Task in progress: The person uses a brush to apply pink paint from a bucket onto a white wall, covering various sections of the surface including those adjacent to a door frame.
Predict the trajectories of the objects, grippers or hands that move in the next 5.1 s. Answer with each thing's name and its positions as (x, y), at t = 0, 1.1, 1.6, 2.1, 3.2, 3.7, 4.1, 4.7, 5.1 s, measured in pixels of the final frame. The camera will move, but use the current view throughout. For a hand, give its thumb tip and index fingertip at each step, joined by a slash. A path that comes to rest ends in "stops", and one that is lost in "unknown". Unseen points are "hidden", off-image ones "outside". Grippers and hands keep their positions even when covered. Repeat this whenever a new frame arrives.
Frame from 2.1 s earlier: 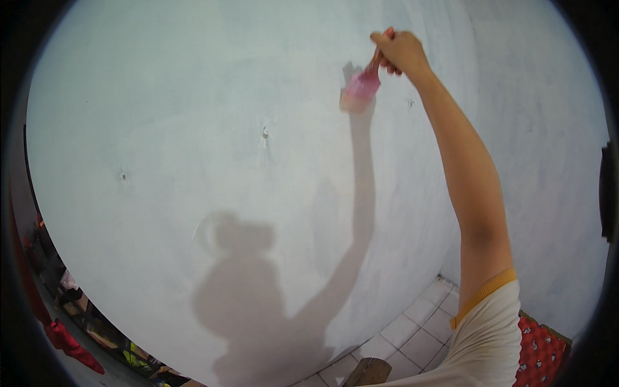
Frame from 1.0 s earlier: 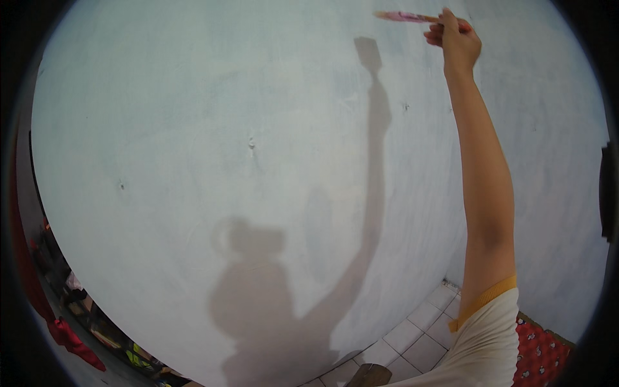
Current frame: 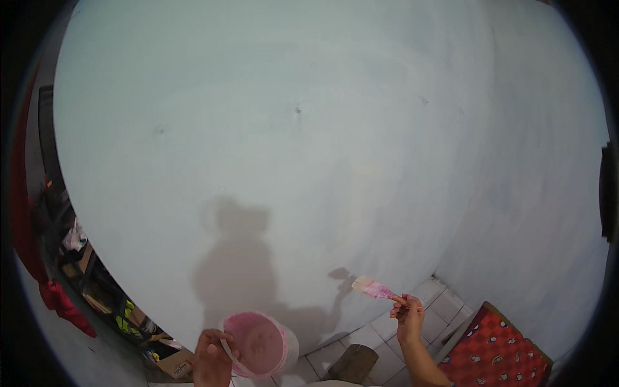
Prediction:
pink paintbrush: (381, 291) (290, 341) (293, 348) (309, 359) (333, 370) (337, 367) (331, 368) (293, 364) (247, 367)
small pink paint bucket: (258, 344) outside outside outside outside outside outside outside outside
right hand: (410, 297)/(403, 296) (320, 341)/(315, 340) (326, 351)/(320, 350) (340, 363)/(334, 361) (365, 377)/(358, 375) (366, 377)/(360, 374) (362, 378)/(355, 373) (326, 367)/(322, 361) (273, 363)/(267, 359)

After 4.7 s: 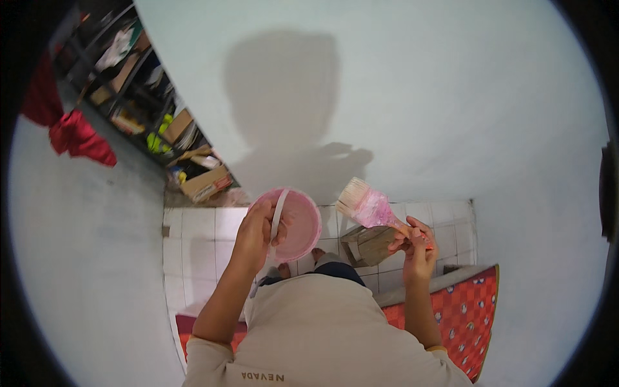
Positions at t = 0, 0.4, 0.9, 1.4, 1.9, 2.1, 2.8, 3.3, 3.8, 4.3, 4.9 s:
pink paintbrush: (377, 211) (327, 197) hidden hidden hidden hidden (138, 268) (117, 246) (90, 201) (77, 186) (33, 152)
small pink paint bucket: (288, 225) (266, 221) (235, 243) (203, 282) (165, 305) (159, 309) (123, 281) (109, 259) (110, 274) (123, 301) (120, 289)
left hand: (263, 202)/(280, 210) (237, 209)/(257, 205) (216, 232)/(234, 225) (183, 266)/(193, 260) (149, 293)/(156, 285) (146, 301)/(152, 295) (115, 287)/(121, 279) (100, 274)/(104, 266) (103, 284)/(106, 278) (115, 313)/(117, 306) (111, 306)/(114, 300)
right hand: (418, 229)/(408, 220) (366, 201)/(357, 193) (251, 245)/(247, 242) (206, 275)/(207, 278) (185, 283)/(186, 285) (173, 289)/(173, 291) (137, 258)/(142, 260) (121, 232)/(124, 235) (96, 195)/(98, 195) (79, 185)/(82, 186) (41, 149)/(41, 151)

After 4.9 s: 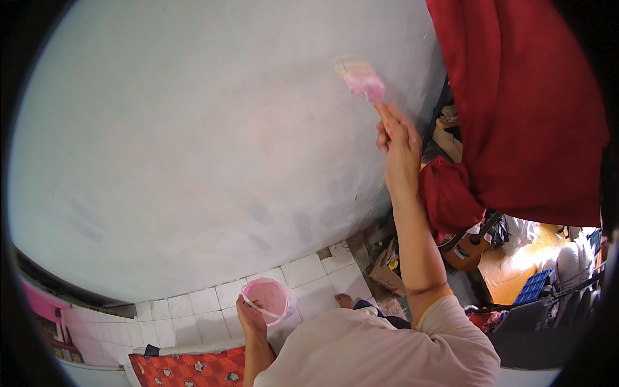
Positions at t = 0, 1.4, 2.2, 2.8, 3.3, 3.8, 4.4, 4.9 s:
pink paintbrush: (369, 89) (377, 132) (388, 14) (390, 38) (366, 76) (293, 194) hidden hidden
small pink paint bucket: (267, 301) (269, 305) (279, 302) (269, 300) (278, 297) (254, 274) (256, 270) (256, 275)
left hand: (238, 295)/(247, 295) (244, 299)/(252, 299) (252, 295)/(260, 294) (248, 290)/(257, 292) (253, 286)/(259, 286) (219, 259)/(241, 257) (216, 238)/(245, 244) (226, 239)/(254, 248)
right hand: (391, 119)/(380, 111) (390, 153)/(385, 147) (422, 21)/(406, 18) (414, 22)/(404, 27) (386, 49)/(380, 58) (333, 167)/(325, 170) (264, 268)/(260, 268) (264, 277)/(262, 281)

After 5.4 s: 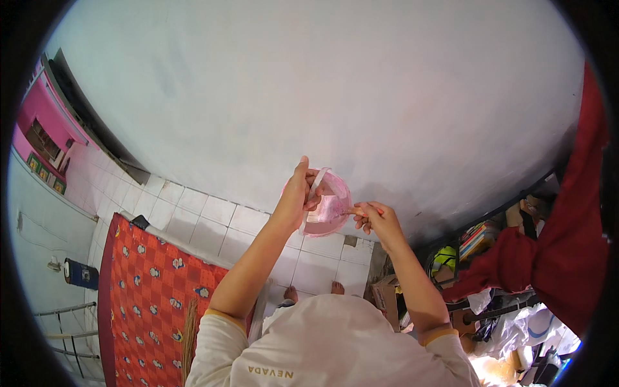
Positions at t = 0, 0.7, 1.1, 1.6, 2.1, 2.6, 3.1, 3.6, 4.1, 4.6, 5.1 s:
pink paintbrush: (335, 208) (425, 149) (477, 79) outside outside (466, 21) (473, 80) outside (480, 138) (539, 60) (405, 81)
small pink paint bucket: (320, 203) (312, 212) (300, 248) (296, 244) (295, 244) (295, 248) (292, 253) (291, 259) (293, 259) (301, 258) (292, 259)
left hand: (304, 157)/(324, 176) (285, 179)/(301, 187) (285, 213)/(292, 222) (281, 218)/(289, 226) (282, 218)/(288, 226) (283, 222)/(286, 229) (280, 229)/(284, 235) (278, 236)/(281, 242) (280, 235)/(286, 239) (289, 235)/(293, 242) (285, 239)/(289, 242)
right hand: (361, 206)/(354, 210) (451, 178)/(444, 174) (495, 92)/(494, 100) (524, 0)/(527, 22) outside/(517, 4) outside/(481, 11) (482, 48)/(490, 69) outside/(524, 2) (486, 144)/(487, 148) (550, 80)/(548, 74) (414, 110)/(416, 99)

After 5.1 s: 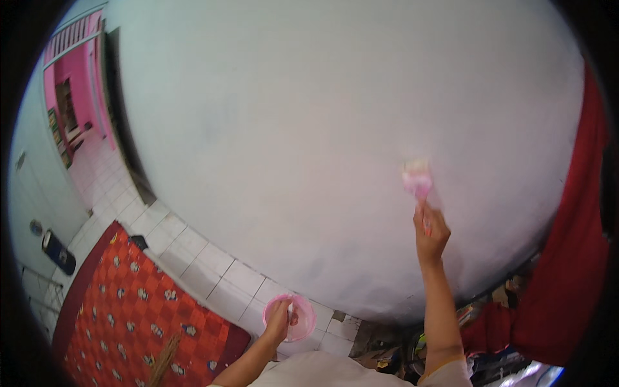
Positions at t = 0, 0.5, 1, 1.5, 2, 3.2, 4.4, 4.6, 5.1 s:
pink paintbrush: (419, 185) (337, 275) (296, 288) (276, 309) hidden (279, 290) (284, 293) (278, 283) (253, 249)
small pink paint bucket: (291, 317) (268, 298) (254, 283) (271, 296) (274, 305) (252, 297) (253, 294) (247, 285) (229, 245)
left hand: (289, 299)/(291, 302) (264, 279)/(272, 283) (257, 266)/(263, 270) (284, 282)/(286, 282) (291, 285)/(291, 286) (266, 277)/(268, 276) (270, 276)/(272, 278) (261, 264)/(263, 266) (234, 229)/(234, 231)
right hand: (422, 209)/(425, 200) (360, 282)/(358, 279) (322, 297)/(317, 287) (277, 308)/(276, 304) (279, 304)/(267, 292) (289, 292)/(288, 290) (303, 298)/(300, 297) (296, 287)/(293, 286) (270, 248)/(267, 249)

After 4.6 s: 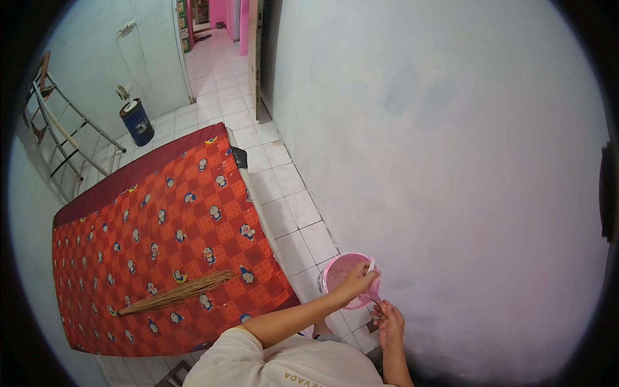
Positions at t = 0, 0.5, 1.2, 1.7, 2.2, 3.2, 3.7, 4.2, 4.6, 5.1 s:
pink paintbrush: (373, 291) (370, 244) (330, 179) (301, 127) (285, 94) (259, 74) (235, 72) (215, 76) (199, 76) (185, 83)
small pink paint bucket: (348, 281) (354, 232) (309, 168) (277, 118) (268, 85) (243, 73) (232, 73) (218, 75) (200, 76) (186, 82)
left hand: (378, 271)/(374, 271) (371, 219)/(366, 219) (320, 154)/(318, 157) (287, 107)/(286, 112) (270, 81)/(270, 84) (248, 67)/(247, 72) (236, 66)/(234, 73) (220, 65)/(221, 71) (187, 72)/(189, 75) (147, 98)/(145, 100)
right hand: (389, 306)/(384, 301) (388, 254)/(382, 251) (350, 184)/(346, 185) (318, 130)/(315, 133) (297, 98)/(295, 101) (267, 74)/(266, 76) (239, 70)/(239, 72) (222, 72)/(225, 74) (203, 72)/(207, 75) (188, 79)/(192, 81)

